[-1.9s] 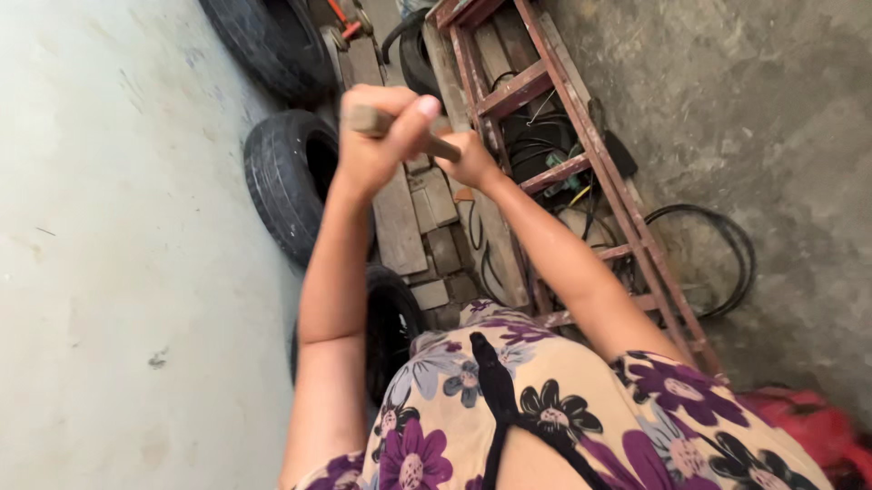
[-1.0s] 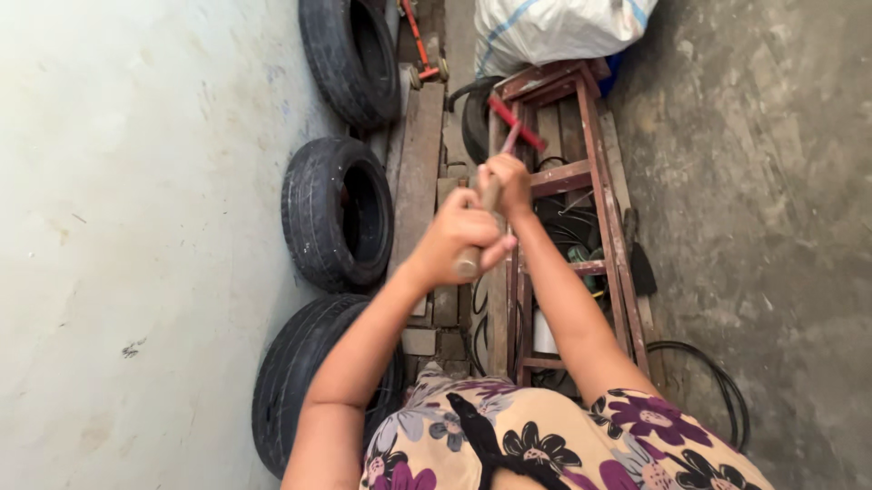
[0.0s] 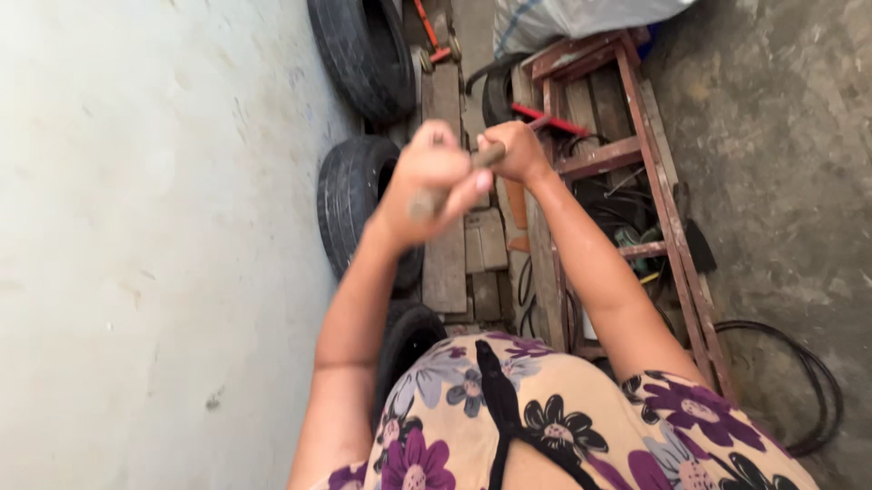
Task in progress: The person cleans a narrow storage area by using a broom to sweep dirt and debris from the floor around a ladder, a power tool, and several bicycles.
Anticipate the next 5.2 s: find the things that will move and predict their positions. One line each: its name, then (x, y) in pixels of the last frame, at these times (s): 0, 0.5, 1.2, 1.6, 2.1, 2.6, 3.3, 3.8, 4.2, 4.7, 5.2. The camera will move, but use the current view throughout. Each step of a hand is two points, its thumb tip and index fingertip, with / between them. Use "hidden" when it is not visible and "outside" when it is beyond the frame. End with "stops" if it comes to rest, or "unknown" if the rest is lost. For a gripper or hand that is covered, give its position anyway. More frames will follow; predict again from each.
wooden-handled broom with red head: (496, 152) (448, 156) (450, 122) (474, 98) (475, 73) (484, 65) (447, 59) (431, 34) (444, 30) (449, 8) (456, 4)
left hand: (488, 180)/(465, 195) (396, 150)/(397, 172) (429, 128)/(416, 140) (482, 93)/(471, 100) (483, 57)/(477, 60) (494, 60)/(497, 55) (432, 27)/(427, 43) outside/(403, 6) outside/(432, 3) outside outside
right hand: (479, 141)/(494, 148) (445, 169)/(459, 168) (440, 130)/(457, 132) (459, 111)/(472, 114) (460, 95)/(468, 96) (469, 91)/(476, 91) (440, 89)/(451, 87) (433, 68)/(437, 67) (438, 63)/(446, 61) (440, 43)/(443, 41) (442, 34)/(455, 37)

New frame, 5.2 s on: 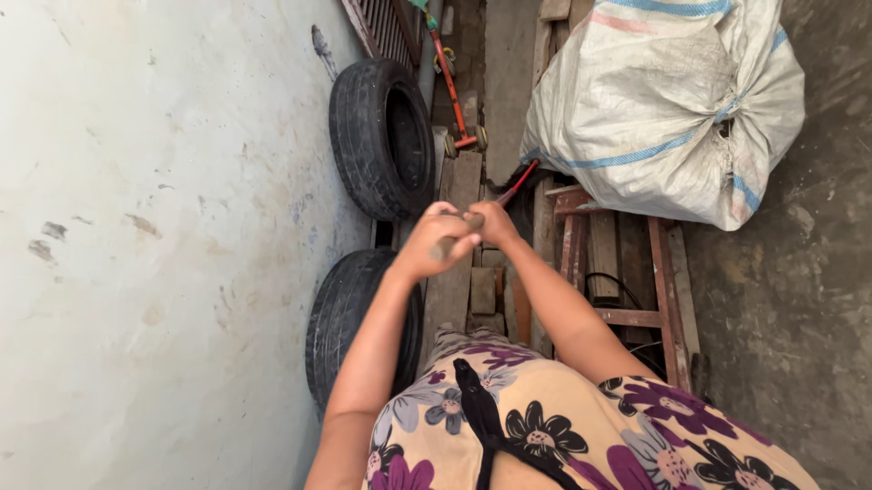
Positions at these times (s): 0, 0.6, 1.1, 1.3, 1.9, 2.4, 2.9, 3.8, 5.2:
wooden-handled broom with red head: (478, 219) (472, 220) (458, 233) (463, 234) (462, 240) (463, 232) (457, 223) (441, 237) (457, 244)
left hand: (478, 237)/(466, 244) (466, 224)/(459, 226) (428, 224)/(425, 232) (448, 245)/(447, 251) (457, 281)/(447, 283) (468, 269)/(457, 271) (455, 248)/(445, 252) (411, 242)/(408, 260) (441, 253)/(439, 253)
right hand: (462, 215)/(476, 219) (457, 226)/(469, 222) (451, 236)/(462, 237) (450, 237)/(461, 233) (453, 228)/(470, 235) (455, 225)/(464, 226) (449, 220)/(462, 221) (436, 237)/(445, 236) (451, 244)/(458, 241)

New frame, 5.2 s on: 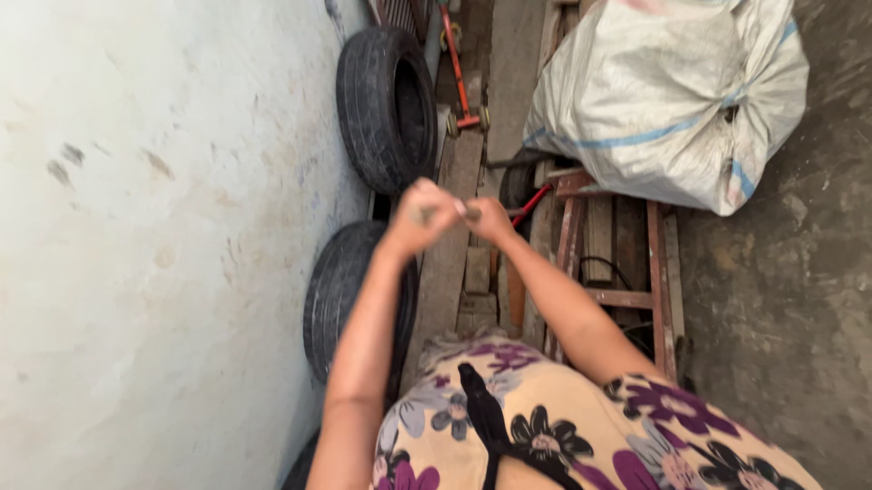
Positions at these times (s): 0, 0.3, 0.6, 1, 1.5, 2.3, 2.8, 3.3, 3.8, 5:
wooden-handled broom with red head: (471, 214) (477, 204) (464, 223) (475, 222) (473, 189) (454, 233) (441, 267) (414, 309) (444, 258) (439, 264)
left hand: (463, 215)/(460, 216) (485, 227)/(471, 236) (443, 208)/(437, 227) (485, 223)/(470, 231) (496, 196)/(485, 210) (463, 249)/(451, 258) (458, 290)/(448, 302) (433, 321)/(422, 329) (467, 254)/(460, 262) (461, 251)/(458, 259)
right hand: (460, 218)/(467, 215) (466, 213)/(477, 199) (456, 228)/(465, 228) (461, 231)/(468, 227) (449, 206)/(455, 202) (439, 242)/(442, 235) (429, 270)/(443, 268) (422, 303)/(424, 292) (425, 271)/(416, 261) (427, 275)/(423, 272)

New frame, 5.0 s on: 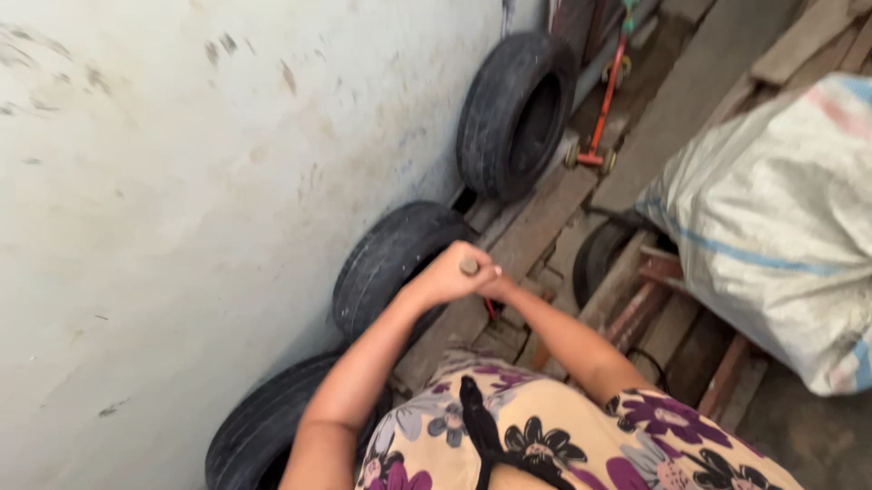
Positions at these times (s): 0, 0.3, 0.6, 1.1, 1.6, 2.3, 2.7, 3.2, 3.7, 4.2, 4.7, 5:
wooden-handled broom with red head: (473, 272) (498, 262) (470, 275) (490, 263) (495, 257) (478, 251) (410, 287) (366, 291) (361, 309) (357, 330) (346, 355) (354, 356)
left hand: (492, 270)/(486, 276) (502, 282)/(487, 288) (493, 273)/(483, 282) (490, 275)/(481, 284) (494, 278)/(482, 286) (477, 252)/(473, 263) (391, 252)/(391, 281) (343, 264)/(335, 294) (326, 305)/(335, 316) (324, 339)/(319, 363) (311, 359)/(320, 373) (322, 370)/(326, 383)
right hand: (461, 278)/(460, 273) (489, 265)/(496, 265) (465, 281)/(469, 278) (480, 263)/(487, 262) (491, 263)/(493, 256) (477, 249)/(481, 245) (404, 291)/(404, 290) (372, 297)/(380, 301) (370, 296)/(353, 299) (353, 314)/(354, 320) (355, 348)/(352, 341) (367, 340)/(365, 333)

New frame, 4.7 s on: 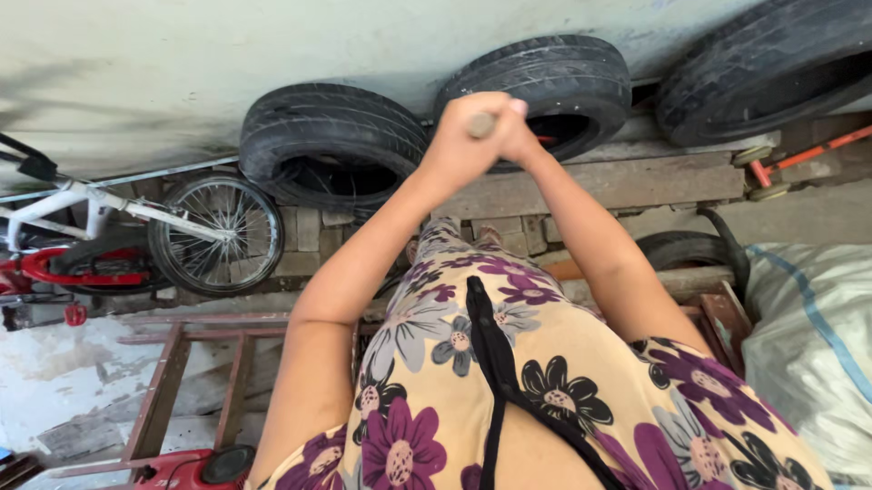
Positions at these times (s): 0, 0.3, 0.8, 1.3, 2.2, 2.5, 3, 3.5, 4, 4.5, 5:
wooden-handled broom with red head: (490, 128) (491, 136) (494, 139) (493, 140) (523, 147) (554, 143) (527, 149) (527, 165) (561, 116) (643, 164) (709, 195)
left hand: (514, 101)/(499, 122) (522, 122)/(503, 137) (522, 124)/(501, 140) (523, 127)/(506, 141) (563, 140)/(549, 148) (587, 137)/(563, 146) (550, 142)/(530, 154) (553, 151)/(531, 164) (633, 102)/(587, 123) (714, 155)/(671, 160) (791, 202)/(751, 196)
right hand: (475, 128)/(476, 120) (482, 132)/(483, 125) (493, 133)/(492, 128) (494, 131)/(492, 128) (507, 146)/(507, 129) (522, 143)/(513, 133) (504, 132)/(499, 133) (499, 154)/(492, 150) (542, 108)/(526, 98) (609, 148)/(612, 145) (667, 181)/(659, 176)

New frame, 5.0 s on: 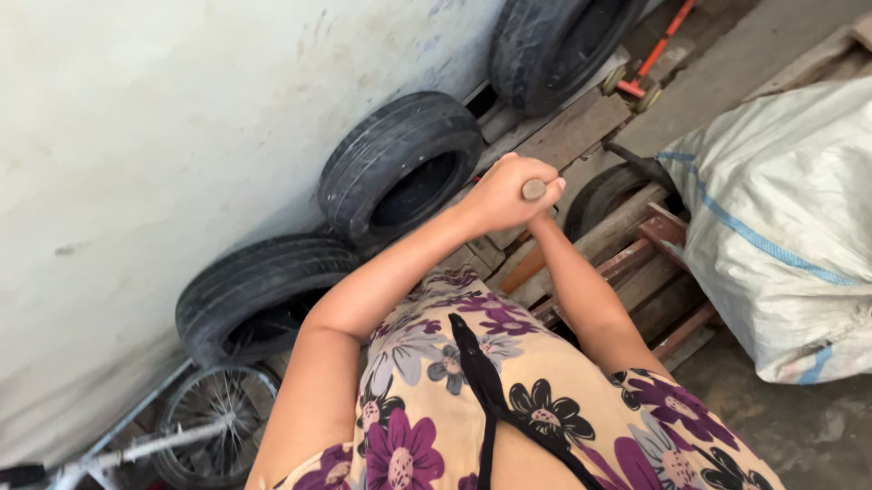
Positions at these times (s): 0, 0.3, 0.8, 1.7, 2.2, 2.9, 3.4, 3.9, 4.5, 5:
wooden-handled broom with red head: (533, 189) (524, 174) (501, 167) (576, 36) outside outside (635, 21) outside outside outside
left hand: (560, 186)/(532, 195) (535, 206)/(526, 208) (499, 182)/(478, 185) (577, 7)/(541, 40) outside outside outside/(688, 1) outside outside outside
right hand: (514, 182)/(507, 180) (520, 157)/(523, 170) (496, 161)/(506, 170) (545, 30)/(563, 53) outside/(615, 5) outside (608, 25)/(592, 25) outside (660, 4)/(654, 2) outside

